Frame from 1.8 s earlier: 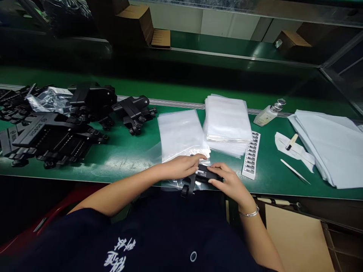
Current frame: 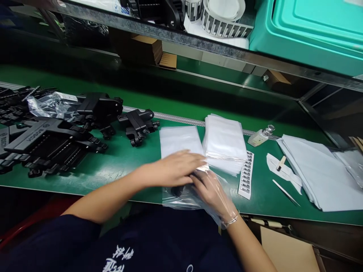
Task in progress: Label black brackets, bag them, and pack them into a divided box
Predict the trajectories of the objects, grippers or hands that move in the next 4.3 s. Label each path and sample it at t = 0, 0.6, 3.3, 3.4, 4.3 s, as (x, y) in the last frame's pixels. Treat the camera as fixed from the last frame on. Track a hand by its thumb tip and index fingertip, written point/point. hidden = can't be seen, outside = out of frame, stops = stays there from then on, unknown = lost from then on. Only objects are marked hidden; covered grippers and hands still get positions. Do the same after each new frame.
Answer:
black plastic bracket: (187, 181) (201, 179) hidden hidden hidden
black plastic bracket: (39, 138) hidden (83, 141) (134, 150) (197, 178)
left hand: (197, 184)/(209, 170) (194, 181)/(199, 148) (85, 144)/(87, 130) (136, 153)/(141, 141) (190, 161)/(190, 160)
right hand: (195, 185)/(185, 177) (205, 176)/(206, 162) unknown

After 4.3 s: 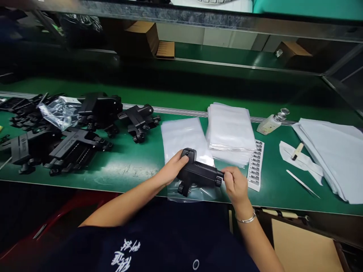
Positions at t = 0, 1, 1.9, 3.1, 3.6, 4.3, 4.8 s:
black plastic bracket: (197, 173) (185, 169) (185, 164) (178, 150) (191, 158) (203, 167) (195, 165)
left hand: (189, 156)/(191, 155) (172, 176)/(175, 151) (167, 151)/(174, 147) (157, 133)/(169, 139) (170, 145)/(182, 137) (184, 180)/(190, 145) (172, 155)/(185, 159)
right hand: (224, 170)/(220, 172) (209, 180)/(203, 171) (204, 167)/(204, 164) (195, 178)/(185, 175) (205, 159)/(203, 155) (215, 170)/(210, 161) (212, 166)/(210, 168)

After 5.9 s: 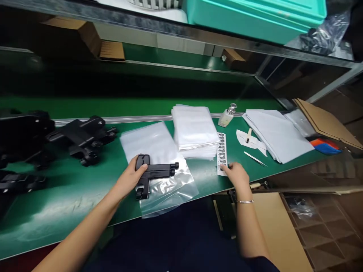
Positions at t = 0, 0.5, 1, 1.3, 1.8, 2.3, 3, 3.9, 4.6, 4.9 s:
black plastic bracket: (152, 172) (153, 169) (153, 169) (153, 169) (155, 171) (157, 173) (156, 174) (160, 175) (188, 158) (193, 160)
clear plastic bag: (169, 187) (169, 187) (169, 187) (169, 187) (169, 187) (169, 187) (169, 187) (169, 187) (169, 179) (162, 171)
small barcode label: (222, 168) (216, 168) (219, 170) (220, 172) (210, 165) (166, 173) (166, 173) (164, 174) hidden hidden
left hand: (146, 161)/(144, 155) (210, 171)/(213, 160) (220, 170)/(222, 168) (220, 172)/(222, 167) (143, 165)/(150, 157) (148, 172)/(154, 162) (147, 174)/(153, 162) (150, 176)/(157, 165) (184, 205)/(189, 185) (184, 194)/(189, 178)
right hand: (224, 164)/(229, 168) (225, 165)/(224, 171) (232, 168)/(228, 171) (228, 175)/(227, 175) (210, 165)/(210, 168) (163, 168)/(165, 173) (162, 169)/(164, 173) (170, 175)/(165, 163) (200, 162)/(194, 154) (206, 164)/(200, 156)

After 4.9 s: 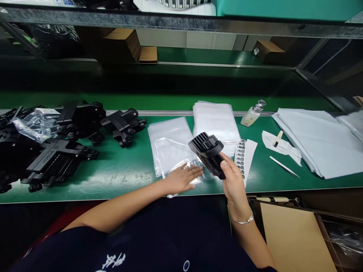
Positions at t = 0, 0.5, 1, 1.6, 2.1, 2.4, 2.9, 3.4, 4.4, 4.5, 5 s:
black plastic bracket: (209, 154) (220, 170) (231, 186) (196, 162) (195, 158) (175, 155) (175, 164) (177, 184) outside outside (354, 253)
clear plastic bag: (179, 162) (183, 158) (181, 156) (182, 149) (177, 154) (163, 155) (184, 167) (184, 182) outside outside (353, 252)
small barcode label: hidden hidden hidden (202, 163) hidden hidden hidden hidden hidden outside hidden
left hand: (196, 187)/(203, 173) (202, 185)/(207, 172) (187, 169)/(185, 174) (179, 159)/(178, 164) (191, 166)/(188, 172) (205, 169)/(201, 174) (213, 193)/(211, 196) (167, 186)/(179, 173) (206, 179)/(214, 166) (209, 182)/(215, 173) (214, 184)/(219, 182)

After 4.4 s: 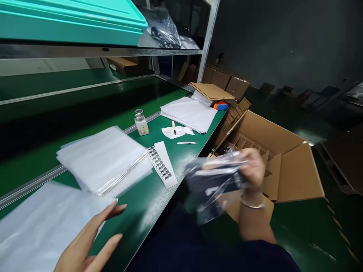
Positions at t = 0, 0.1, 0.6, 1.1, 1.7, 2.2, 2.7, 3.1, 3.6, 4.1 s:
black plastic bracket: (214, 180) (250, 160) (232, 155) (230, 156) (234, 151) (244, 161) (227, 169) (183, 194) (176, 198) (181, 185)
clear plastic bag: (216, 185) (253, 163) (232, 155) (230, 156) (234, 151) (246, 162) (230, 171) (187, 194) (181, 200) (182, 182)
small barcode label: hidden (245, 174) hidden hidden hidden hidden (228, 171) (175, 184) (167, 186) hidden
left hand: (121, 228)/(125, 203) (131, 222)/(136, 204) (147, 211)/(153, 202) (146, 212)/(150, 204) (148, 212)/(152, 206) (149, 208)/(152, 206) (161, 200)/(163, 191) (160, 183)/(166, 179) (152, 189)/(159, 185) (173, 205)/(156, 174)
right hand: (240, 168)/(240, 162) (277, 152)/(277, 148) (240, 143)/(240, 147) (231, 145)/(232, 148) (245, 140)/(245, 141) (260, 160)/(258, 161) (246, 157)/(244, 158) (196, 167)/(195, 169) (189, 172)/(189, 174) (185, 180)/(183, 177)

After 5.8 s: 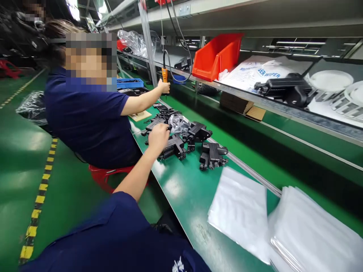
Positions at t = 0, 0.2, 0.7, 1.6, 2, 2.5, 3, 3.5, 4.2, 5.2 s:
black plastic bracket: (161, 136) (159, 131) (181, 157) outside outside (250, 253) (240, 261) (249, 241) (258, 248) (259, 246)
left hand: (173, 134)/(174, 130) (158, 128)/(153, 123) (192, 172)/(196, 166) (258, 256)/(248, 236) (242, 268)/(255, 247) (238, 253)/(239, 225) (216, 265)/(230, 241) (237, 216)/(234, 213) (253, 245)/(246, 219) (252, 227)/(254, 217)

